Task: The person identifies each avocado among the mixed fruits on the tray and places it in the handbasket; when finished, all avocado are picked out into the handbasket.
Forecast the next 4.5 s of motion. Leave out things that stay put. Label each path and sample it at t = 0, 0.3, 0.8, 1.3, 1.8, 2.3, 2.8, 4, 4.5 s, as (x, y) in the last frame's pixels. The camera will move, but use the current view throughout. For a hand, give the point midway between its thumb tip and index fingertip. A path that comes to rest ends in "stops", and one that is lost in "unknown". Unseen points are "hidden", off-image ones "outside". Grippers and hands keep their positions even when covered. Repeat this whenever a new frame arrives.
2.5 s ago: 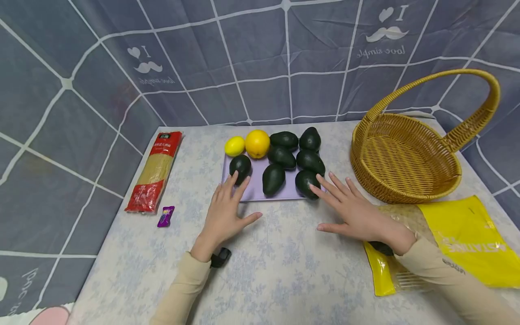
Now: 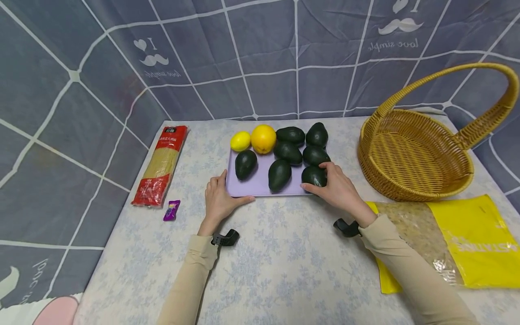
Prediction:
dark green avocado: (314, 177) (314, 177) (312, 178) (312, 178) (315, 174) (319, 164) (333, 157) (425, 138) (423, 123)
right hand: (311, 175) (310, 175) (310, 175) (310, 175) (312, 171) (318, 161) (332, 153) (423, 128) (422, 113)

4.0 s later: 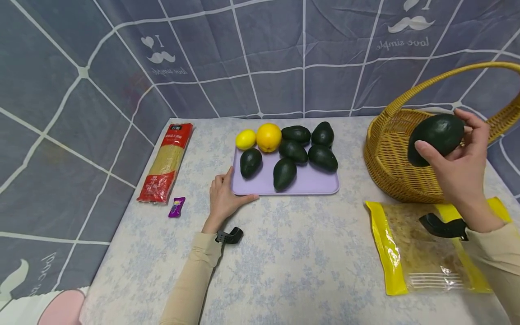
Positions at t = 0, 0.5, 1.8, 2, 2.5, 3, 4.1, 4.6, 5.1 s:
dark green avocado: (436, 138) (433, 123) (398, 134) (397, 135) stops
right hand: (433, 129) (432, 114) (396, 125) (395, 128) (396, 125) (395, 126) (423, 128) (396, 135) (349, 149)

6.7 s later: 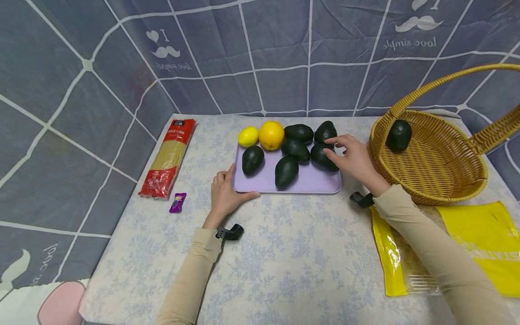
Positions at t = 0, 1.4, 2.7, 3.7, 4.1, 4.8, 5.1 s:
dark green avocado: (324, 157) (324, 160) (358, 143) (437, 127) (449, 122) (440, 124) (434, 129)
right hand: (323, 146) (317, 157) (352, 135) (441, 119) (454, 114) (442, 116) (435, 119)

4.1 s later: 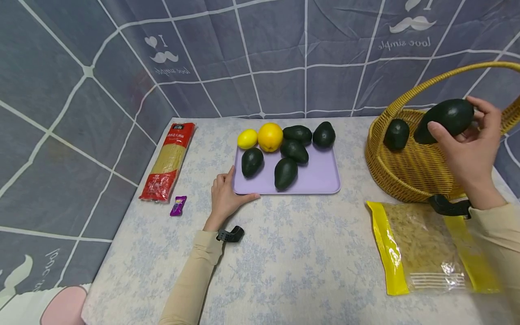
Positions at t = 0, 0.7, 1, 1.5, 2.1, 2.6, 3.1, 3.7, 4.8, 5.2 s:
dark green avocado: (444, 120) (437, 122) (431, 127) (424, 135) (422, 136) stops
right hand: (449, 112) (439, 114) (431, 117) (425, 125) (423, 123) (424, 125) (423, 124) (425, 127) (426, 133) (423, 140)

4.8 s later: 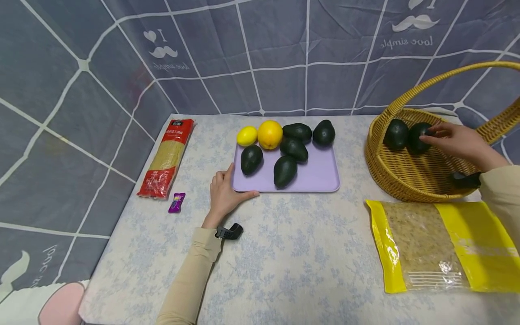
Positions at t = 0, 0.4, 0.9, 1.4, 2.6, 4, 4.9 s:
right hand: (427, 133) (424, 139) (410, 147) (375, 155) (330, 126) (321, 124) (318, 128)

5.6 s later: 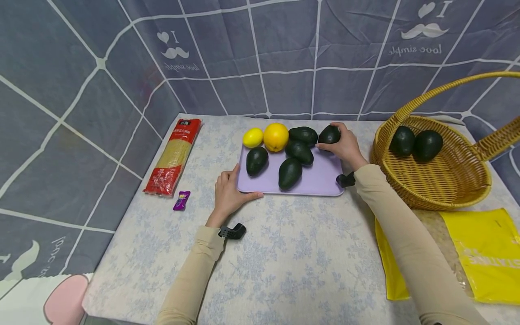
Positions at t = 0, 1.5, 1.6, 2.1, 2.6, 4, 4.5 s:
dark green avocado: (329, 137) (331, 147) (331, 146) (334, 138) (339, 129) (461, 121) (436, 132)
right hand: (323, 134) (323, 143) (324, 144) (327, 134) (335, 126) (470, 112) (442, 122)

